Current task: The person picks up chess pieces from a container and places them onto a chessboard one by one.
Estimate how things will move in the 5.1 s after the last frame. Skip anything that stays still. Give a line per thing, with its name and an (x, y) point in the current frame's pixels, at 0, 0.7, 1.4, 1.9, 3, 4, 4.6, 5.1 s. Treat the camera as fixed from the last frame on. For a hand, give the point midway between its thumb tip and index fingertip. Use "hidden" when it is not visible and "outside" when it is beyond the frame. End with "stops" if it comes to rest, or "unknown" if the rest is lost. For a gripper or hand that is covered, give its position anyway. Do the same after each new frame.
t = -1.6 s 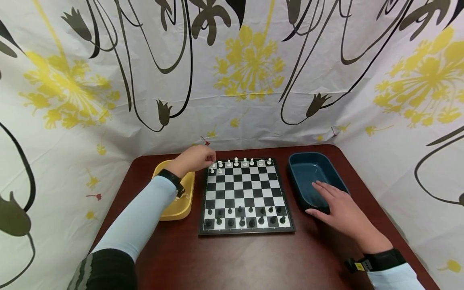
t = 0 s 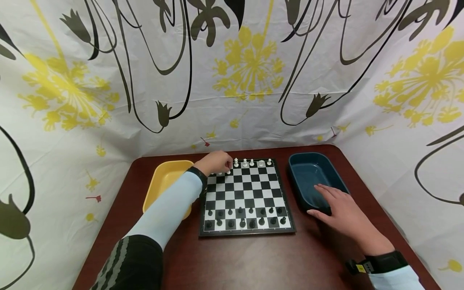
white pawn: hidden hidden hidden hidden (177, 200) (175, 182) (211, 167) (233, 161)
left hand: (232, 170) (195, 176) (177, 193) (178, 199) (180, 199) (177, 182) (212, 169) (235, 161)

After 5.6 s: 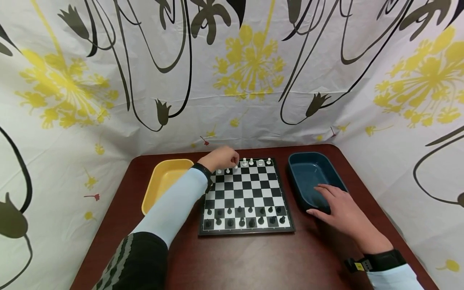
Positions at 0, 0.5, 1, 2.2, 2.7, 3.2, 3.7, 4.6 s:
white pawn: hidden hidden hidden hidden hidden (185, 196) (179, 190) (226, 162)
left hand: (239, 165) (240, 169) (239, 169) (187, 193) (188, 197) (188, 197) (181, 189) (227, 163)

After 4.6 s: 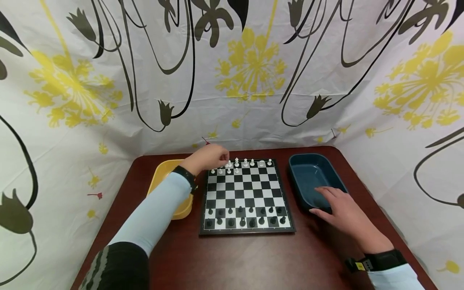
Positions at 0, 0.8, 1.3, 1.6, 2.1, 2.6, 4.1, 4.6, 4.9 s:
white pawn: (228, 162) (245, 162) (246, 169) stops
left hand: (229, 163) (247, 163) (249, 168) (250, 169) (250, 169) (236, 168) (171, 201) (173, 200) (176, 194)

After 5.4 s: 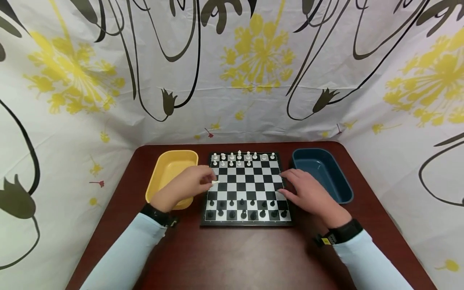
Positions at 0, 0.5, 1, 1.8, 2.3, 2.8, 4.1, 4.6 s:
white pawn: (215, 182) (244, 183) (243, 184) (258, 161) (254, 158) (255, 163) stops
left hand: (215, 185) (245, 185) (245, 187) (205, 186) (183, 188) (181, 190) (172, 192) (170, 191)
right hand: (282, 184) (249, 185) (248, 186) (261, 164) (258, 158) (257, 163) (296, 173) (311, 186)

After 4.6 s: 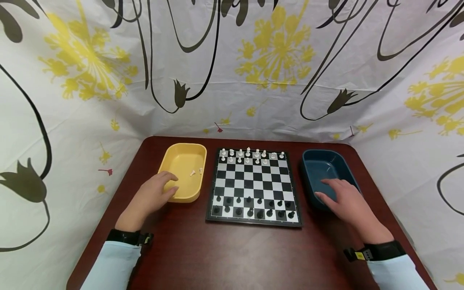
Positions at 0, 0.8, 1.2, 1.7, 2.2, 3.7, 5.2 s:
white pawn: (193, 173) (193, 173) (193, 173) (199, 179) (195, 180) (259, 156) (281, 161)
left hand: (178, 185) (187, 178) (193, 179) (194, 179) (191, 178) (255, 154) (280, 161)
right hand: (322, 189) (324, 192) (325, 194) (327, 195) (328, 196) (334, 200) (333, 199)

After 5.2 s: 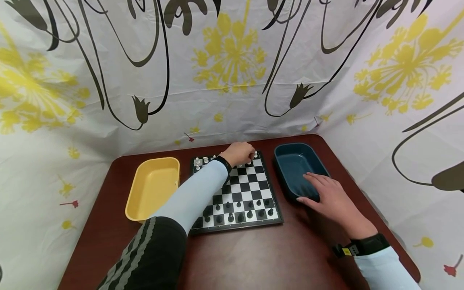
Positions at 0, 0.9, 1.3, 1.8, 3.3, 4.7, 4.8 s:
white pawn: (176, 183) (176, 183) (176, 183) (176, 183) (174, 183) (192, 157) (200, 156)
left hand: (253, 160) (202, 156) (169, 169) (169, 185) (173, 184) (194, 154) (202, 153)

